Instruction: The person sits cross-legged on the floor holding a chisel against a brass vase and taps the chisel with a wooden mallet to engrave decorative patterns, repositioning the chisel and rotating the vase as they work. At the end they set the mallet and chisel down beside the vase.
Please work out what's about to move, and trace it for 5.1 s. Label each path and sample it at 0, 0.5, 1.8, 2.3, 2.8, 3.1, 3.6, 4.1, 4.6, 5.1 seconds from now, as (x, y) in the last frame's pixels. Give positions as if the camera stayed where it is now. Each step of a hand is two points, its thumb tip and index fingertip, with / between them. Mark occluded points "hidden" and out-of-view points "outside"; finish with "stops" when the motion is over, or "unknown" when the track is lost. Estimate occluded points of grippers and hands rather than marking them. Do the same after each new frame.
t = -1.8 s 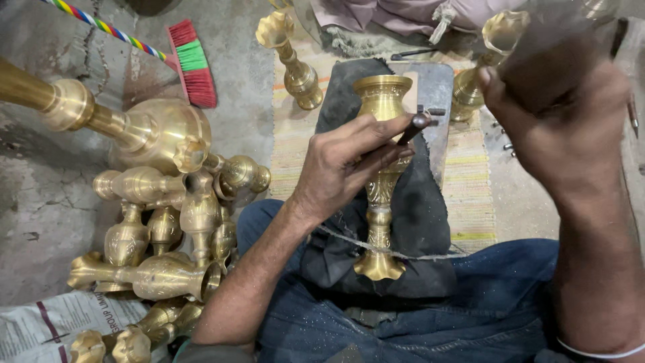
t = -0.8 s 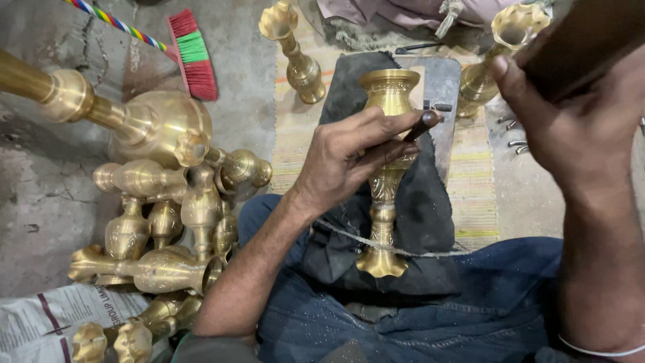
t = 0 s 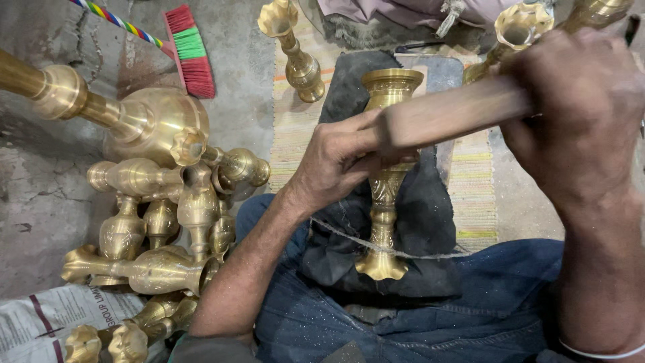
wooden mallet: (484, 105) (449, 74) (503, 98) (491, 93) (506, 77) (505, 77) (502, 84) (487, 93) (560, 59) (531, 61)
dark steel chisel: (397, 154) (318, 130) hidden (395, 130) (395, 129) (398, 130) (400, 130) stops
left hand: (399, 160)/(415, 129) (341, 123)/(340, 98) (398, 147)/(397, 123) (399, 150)/(394, 123) (396, 151)/(393, 118) (398, 151)/(395, 122) (399, 151)/(398, 118) (398, 151)/(397, 118) (396, 154)/(400, 117) (393, 158)/(396, 123)
right hand: (497, 97)/(512, 80) (418, 150)/(443, 52) (493, 87)/(515, 64) (498, 90)/(515, 57) (472, 96)/(512, 55) (475, 103)/(494, 75) (473, 99)/(510, 32) (489, 98)/(514, 72) (482, 79)/(522, 56) (480, 95)/(508, 64)

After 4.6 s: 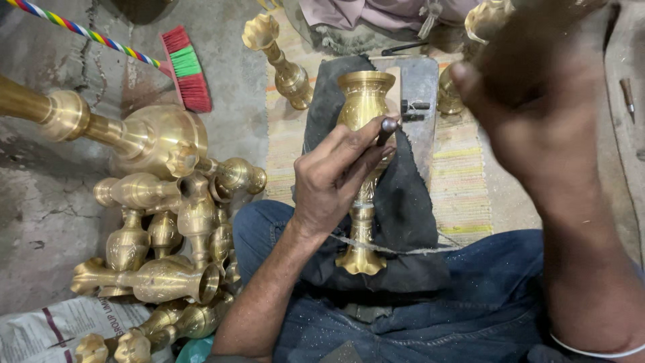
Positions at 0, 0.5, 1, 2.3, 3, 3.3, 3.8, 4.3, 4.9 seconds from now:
wooden mallet: (524, 52) (498, 56) (458, 95) (441, 66) (455, 72) (452, 69) (451, 45) (443, 77) (442, 80)
dark steel chisel: (385, 133) (387, 133) (377, 143) (386, 116) (387, 114) (385, 112) (387, 112) (387, 115) (386, 118)
left hand: (382, 155)/(382, 119) (381, 158)/(379, 124) (379, 152)/(379, 128) (389, 142)/(379, 111) (388, 141)/(380, 109) (387, 138)/(378, 105) (389, 140)/(381, 105) (390, 138)/(381, 105) (387, 143)/(379, 109)
right hand: (454, 76)/(488, 52) (454, 92)/(478, 61) (479, 90)/(488, 65) (436, 81)/(437, 42) (464, 87)/(463, 52) (461, 82)/(465, 53) (454, 83)/(459, 52) (453, 89)/(459, 58) (452, 95)/(456, 64)

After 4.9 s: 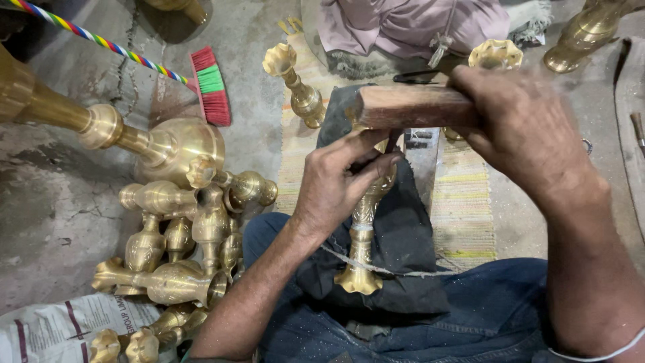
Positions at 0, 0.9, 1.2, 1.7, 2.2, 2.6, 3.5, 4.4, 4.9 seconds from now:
wooden mallet: (448, 108) (446, 111) (452, 90) (475, 66) (466, 82) (474, 72) (451, 93) (461, 77) (461, 87)
right hand: (458, 122)/(462, 94) (459, 120)/(462, 95) (451, 105)/(471, 84) (444, 107)/(456, 78) (440, 107)/(457, 78) (448, 107)/(464, 85) (449, 102)/(472, 84) (451, 92)/(472, 74) (443, 98)/(465, 82)

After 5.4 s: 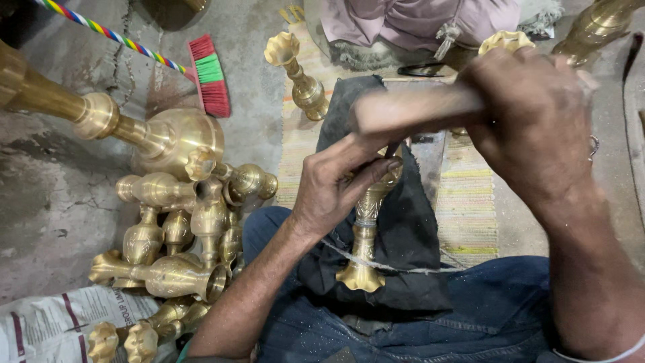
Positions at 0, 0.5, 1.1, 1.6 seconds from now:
wooden mallet: (453, 104) (484, 64) (492, 70) (455, 108)
right hand: (459, 103)/(466, 83) (450, 95)/(471, 67) (446, 90)/(467, 79) (449, 93)/(462, 86)

